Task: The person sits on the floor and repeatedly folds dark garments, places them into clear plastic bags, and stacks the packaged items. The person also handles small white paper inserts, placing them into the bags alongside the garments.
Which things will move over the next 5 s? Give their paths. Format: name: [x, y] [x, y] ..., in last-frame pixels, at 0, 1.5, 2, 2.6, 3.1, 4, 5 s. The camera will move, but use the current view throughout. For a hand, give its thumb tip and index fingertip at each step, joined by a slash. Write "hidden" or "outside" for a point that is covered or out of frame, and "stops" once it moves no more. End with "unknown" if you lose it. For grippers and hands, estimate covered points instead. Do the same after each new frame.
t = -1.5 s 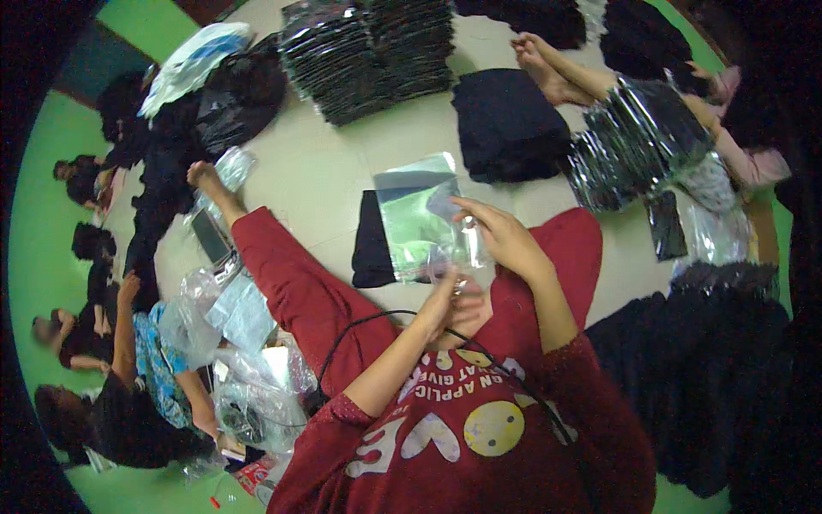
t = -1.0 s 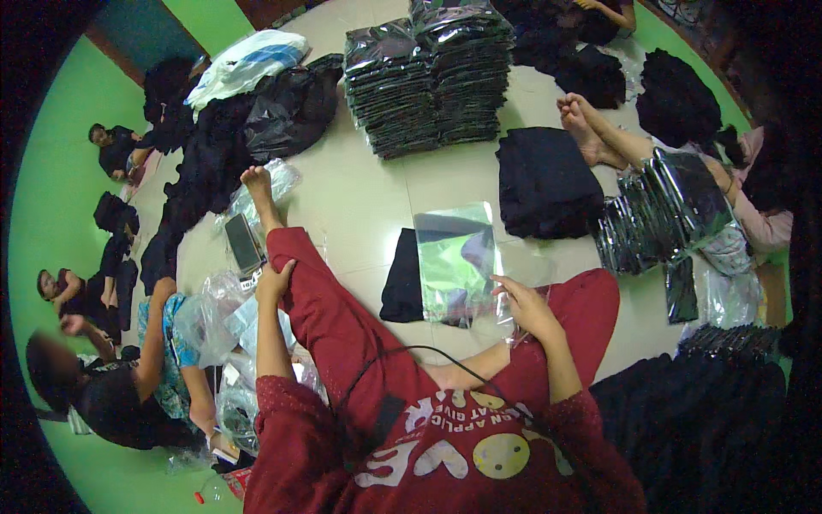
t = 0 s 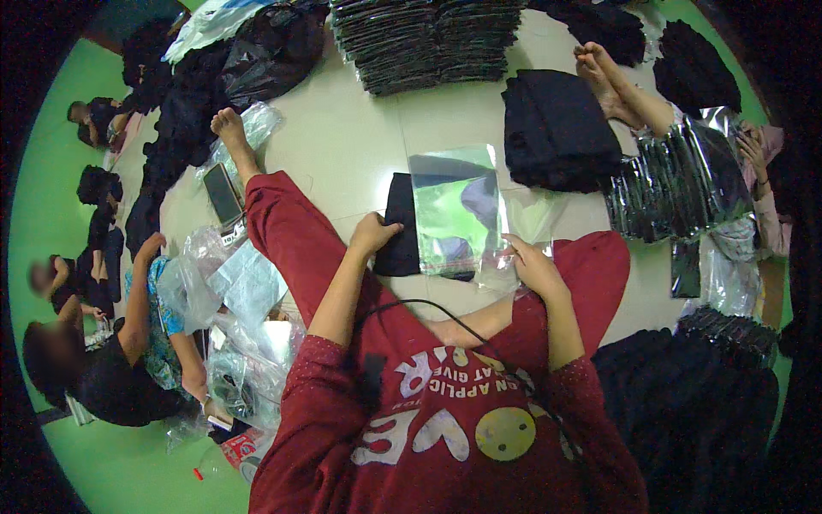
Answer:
folded black garment: [401, 226] [369, 193] [350, 198] [442, 308] [440, 270] [434, 244] [473, 249]
clear plastic bag: [516, 242] [514, 244] [466, 224] [455, 252] [455, 250] [463, 203] [472, 205]
left hand: [399, 228]/[383, 228] [356, 217]/[358, 200] [313, 246]/[328, 218] [392, 325]/[420, 311] [412, 303]/[424, 286] [417, 258]/[422, 247] [469, 280]/[473, 258]
right hand: [517, 258]/[505, 236] [506, 259]/[493, 239] [490, 193]/[468, 170] [466, 244]/[449, 224] [469, 233]/[450, 212] [487, 189]/[491, 151] [496, 253]/[498, 237]

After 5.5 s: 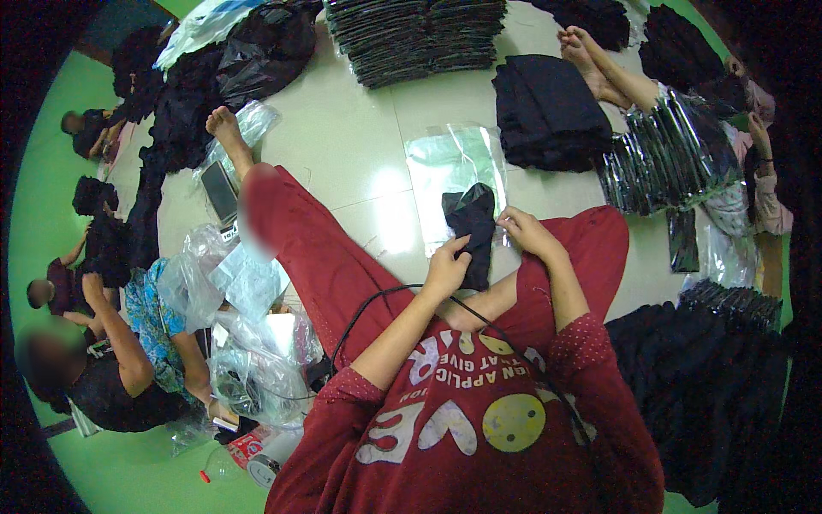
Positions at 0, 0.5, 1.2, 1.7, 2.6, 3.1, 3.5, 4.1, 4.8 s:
folded black garment: [473, 227] [415, 172] [431, 176] [427, 194] [437, 186] stops
clear plastic bag: [467, 186] [415, 153] [431, 171] [427, 180] [434, 170] stops
left hand: [465, 255]/[465, 236] [419, 229]/[415, 203] [440, 214]/[433, 196] [461, 232]/[449, 205] [436, 182]/[420, 163] [400, 201]/[396, 209] [401, 218]/[400, 224] [396, 220]/[402, 223] [398, 225]/[402, 229]
right hand: [500, 222]/[500, 221] [478, 208]/[475, 207] [464, 227]/[464, 224] [471, 228]/[470, 222] [477, 228]/[473, 222] [480, 223]/[476, 214] [483, 222]/[478, 217] [487, 216]/[479, 216] [485, 213]/[479, 212]

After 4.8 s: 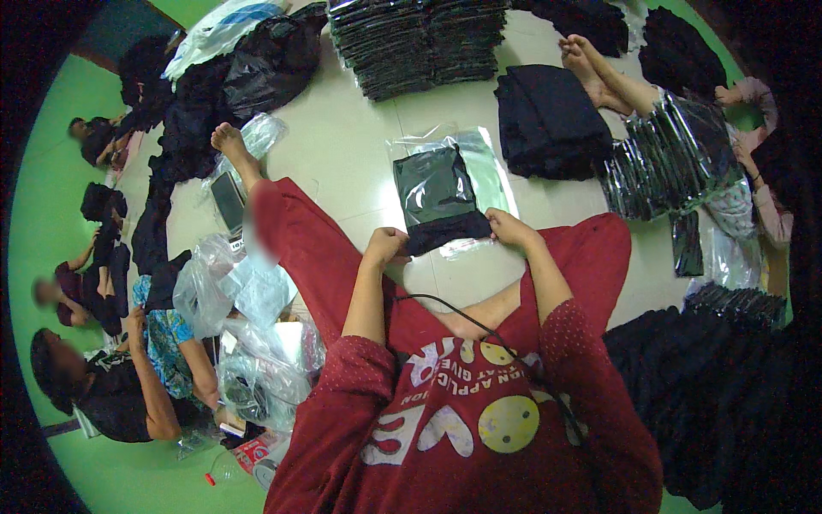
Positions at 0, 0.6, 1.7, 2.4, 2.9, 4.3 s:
folded black garment: [438, 199] [444, 203] [453, 239] [429, 192] [427, 183] [428, 166]
clear plastic bag: [434, 185] [444, 219] [453, 239] [429, 192] [427, 186] [428, 169]
left hand: [404, 236]/[408, 240] [361, 218]/[371, 224] [365, 177]/[372, 185] [449, 173]/[425, 148] [470, 194]/[445, 164] [411, 224]/[410, 218]
right hand: [489, 223]/[484, 222] [519, 188]/[516, 186] [517, 163]/[509, 162] [485, 230]/[486, 229] [481, 230]/[482, 231] [454, 192]/[456, 164]

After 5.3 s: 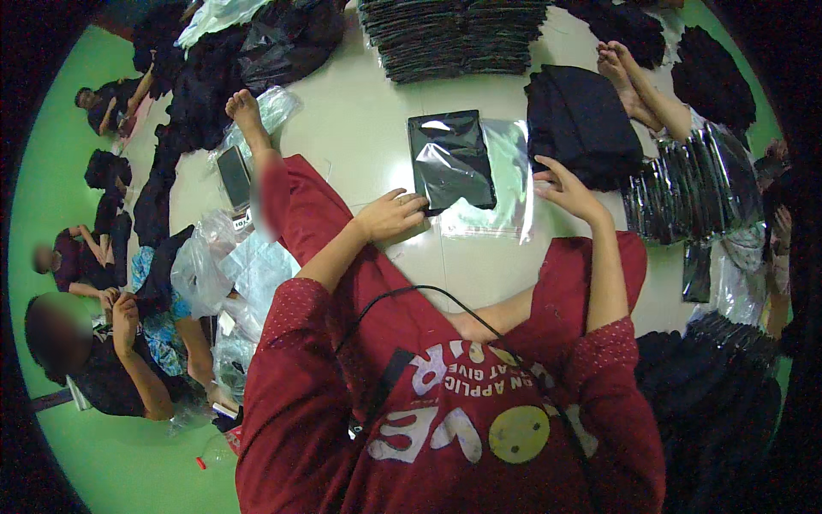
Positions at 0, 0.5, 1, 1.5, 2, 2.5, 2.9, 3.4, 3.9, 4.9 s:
folded black garment: [451, 162] [461, 191] [439, 263] [441, 253] [458, 212] [465, 166] [462, 168] [458, 163] [453, 164] [452, 228]
clear plastic bag: [451, 164] [461, 194] [439, 263] [441, 253] [458, 212] [465, 166] [462, 168] [458, 163] [453, 164] [452, 228]
left hand: [411, 222]/[417, 216] [413, 167]/[415, 162] [345, 263]/[330, 253] [341, 259]/[328, 249] [369, 152]/[368, 150] [422, 194]/[420, 195] [428, 207]/[424, 201] [460, 217]/[465, 196] [492, 218]/[498, 188] [488, 233]/[472, 195]
right hand: [536, 193]/[536, 159] [558, 206]/[558, 168] [531, 257]/[515, 206] [536, 233]/[524, 211] [516, 159]/[514, 155] [508, 199]/[509, 200] [505, 206]/[506, 209] [500, 203]/[500, 204] [531, 200]/[524, 188] [529, 206]/[526, 185]

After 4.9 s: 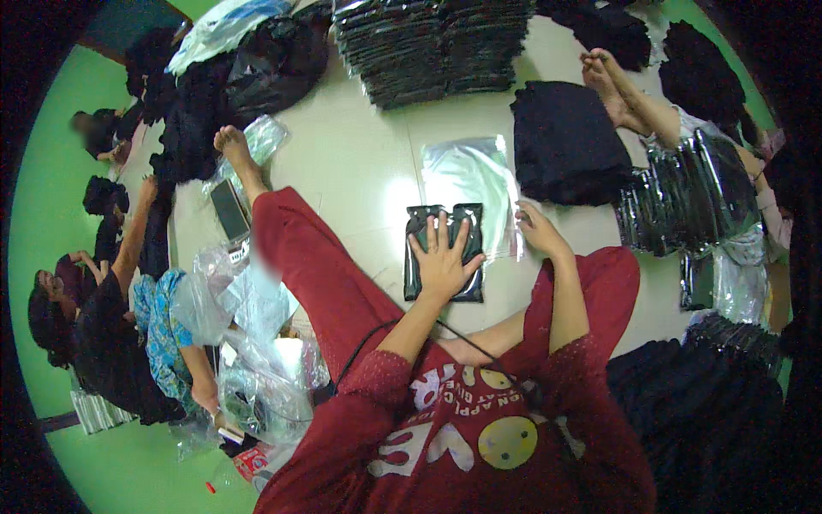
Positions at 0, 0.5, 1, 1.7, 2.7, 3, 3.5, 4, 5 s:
light blue sheet of size stickers: [261, 302] [261, 302] [261, 302] [258, 296] [348, 301] [335, 301] [397, 275] [425, 256] [485, 241]
left hand: [480, 256]/[462, 220] [397, 246]/[388, 231] [254, 330]/[243, 333] [264, 308]/[241, 317] [322, 315]/[291, 307] [320, 311]/[297, 288] [326, 299]/[302, 267] [354, 281]/[324, 258] [465, 305]/[464, 290]
right hand: [521, 225]/[516, 205] [545, 221]/[540, 197] [528, 226]/[520, 205] [521, 231]/[515, 211] [511, 238]/[504, 220] [498, 237]/[489, 211] [513, 316]/[475, 236] [468, 299]/[459, 243] [478, 299]/[467, 247]

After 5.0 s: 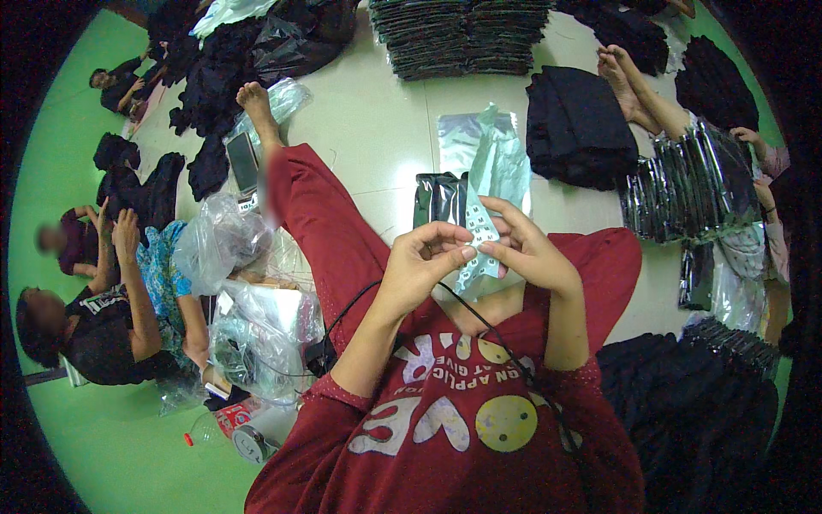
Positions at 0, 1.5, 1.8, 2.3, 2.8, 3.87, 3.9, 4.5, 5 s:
folded black garment: [441, 206] [441, 206] [441, 206] [458, 225] [460, 218] outside outside outside outside
clear plastic bag: [441, 206] [441, 206] [441, 206] [458, 225] [460, 218] outside outside outside outside
light blue sheet of size stickers: [493, 193] [564, 192] [552, 191] [544, 189] [541, 188] [530, 194] stops
left hand: [469, 251]/[470, 238] [410, 191]/[414, 181] [459, 206]/[446, 178] [449, 200]/[437, 190] [467, 274]/[469, 246] outside outside outside outside
right hand: [483, 248]/[475, 199] [588, 236]/[595, 212] [575, 234]/[583, 211] [570, 232]/[576, 206] [568, 230]/[573, 206] [561, 236]/[565, 211] stops

